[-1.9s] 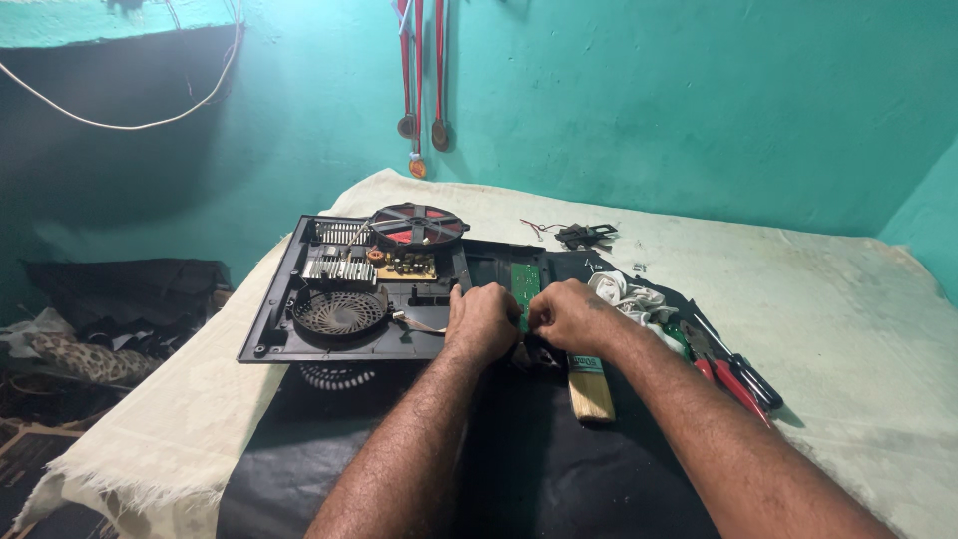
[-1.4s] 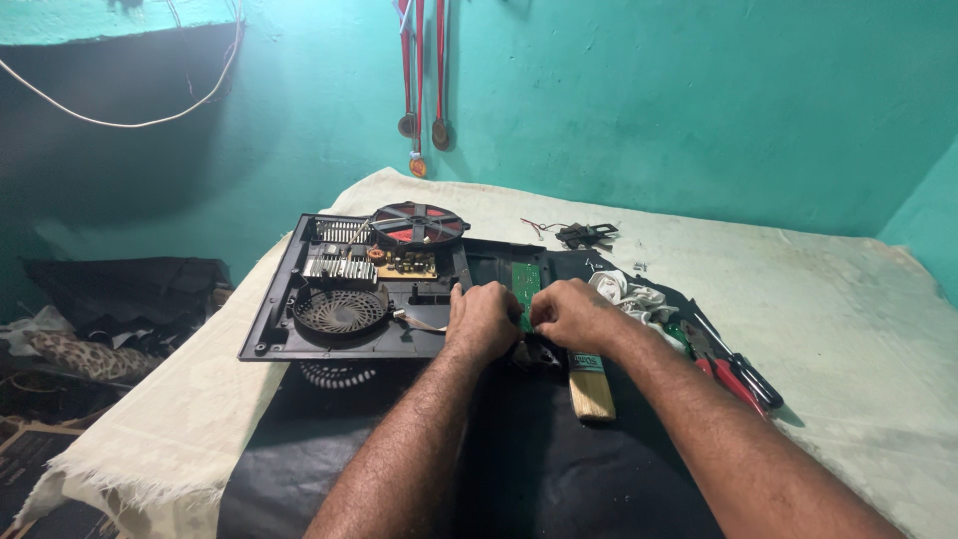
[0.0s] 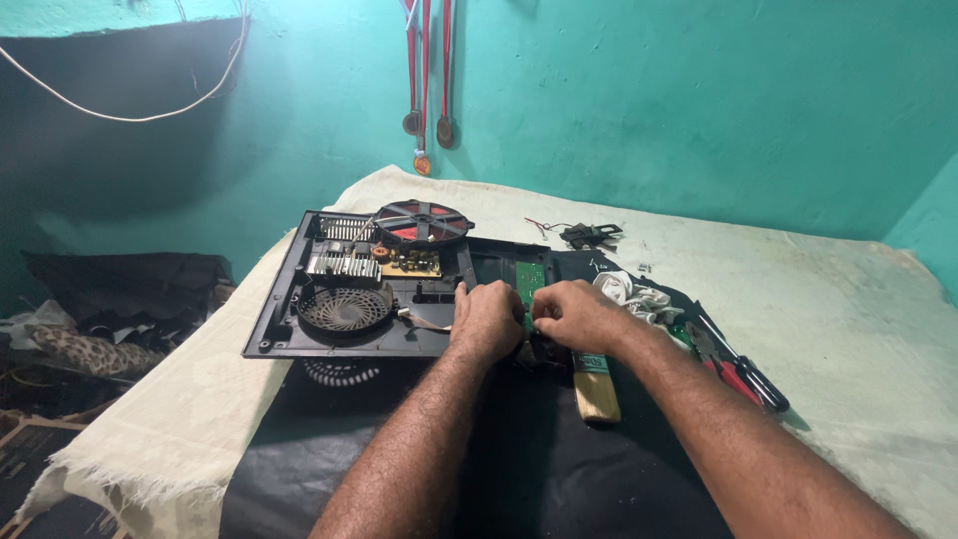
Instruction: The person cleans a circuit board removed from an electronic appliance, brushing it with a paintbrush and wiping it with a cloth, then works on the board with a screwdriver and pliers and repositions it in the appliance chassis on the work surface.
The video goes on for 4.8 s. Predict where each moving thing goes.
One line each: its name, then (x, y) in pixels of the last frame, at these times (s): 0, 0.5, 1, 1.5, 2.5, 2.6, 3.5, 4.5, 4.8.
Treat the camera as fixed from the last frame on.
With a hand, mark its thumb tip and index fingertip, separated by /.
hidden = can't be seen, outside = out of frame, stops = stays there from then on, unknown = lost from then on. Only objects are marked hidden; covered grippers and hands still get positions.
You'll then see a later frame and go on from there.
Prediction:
small yellow-handled screwdriver: hidden hidden hidden hidden hidden (667, 379) (667, 379) (573, 260) (553, 256)
right hand: (539, 323)/(538, 323) (535, 323)/(541, 321) (542, 325)/(540, 322) (540, 325)/(533, 316) (570, 291)/(571, 289) (596, 293)/(592, 291) (669, 315)/(670, 311) (569, 252)/(568, 206) (549, 252)/(554, 204)

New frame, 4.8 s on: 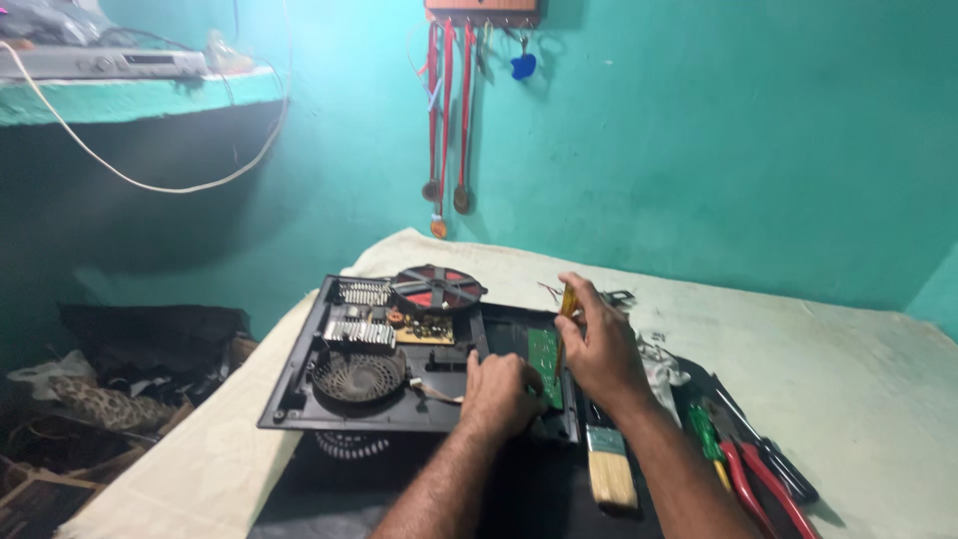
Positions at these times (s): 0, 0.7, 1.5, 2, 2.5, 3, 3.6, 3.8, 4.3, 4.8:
small yellow-handled screwdriver: (564, 325) (571, 353) (570, 354) (571, 354) (569, 354) (571, 353) (574, 351) (570, 353) (566, 352) (562, 352)
right hand: (560, 319)/(565, 273) (569, 344)/(578, 300) (571, 345)/(578, 300) (572, 345)/(579, 301) (571, 344)/(577, 299) (567, 343)/(580, 300) (565, 345)/(591, 306) (560, 342)/(581, 297) (552, 341)/(572, 301) (551, 339)/(564, 303)

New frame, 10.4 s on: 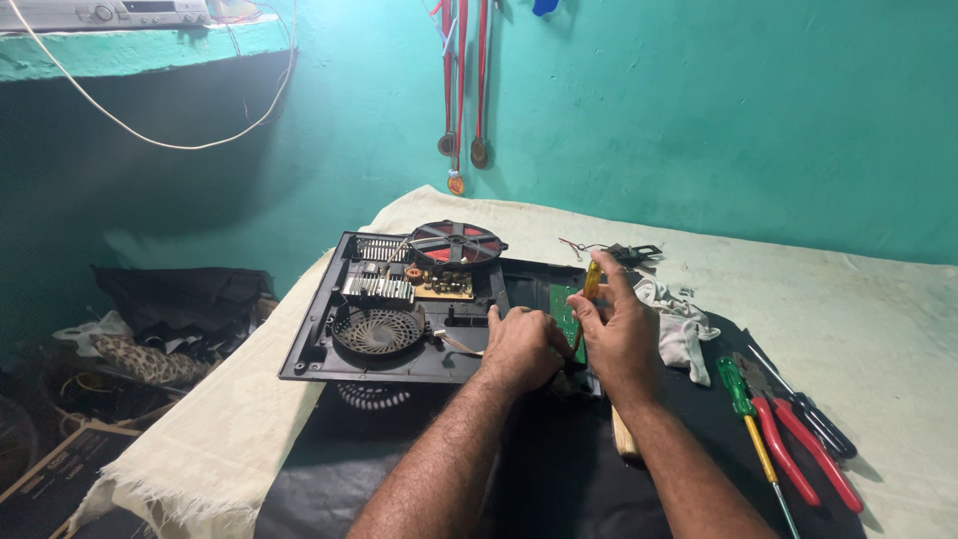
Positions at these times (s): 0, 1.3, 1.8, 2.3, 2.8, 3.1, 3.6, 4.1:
small yellow-handled screwdriver: (585, 305) (585, 308) (587, 307) (609, 265) (591, 243) stops
right hand: (571, 296)/(593, 250) (581, 294)/(589, 251) (580, 294)/(591, 250) (607, 257)/(619, 224) (591, 229)/(597, 200) (594, 232)/(599, 200) (595, 236)/(599, 203) (591, 230)/(591, 202)

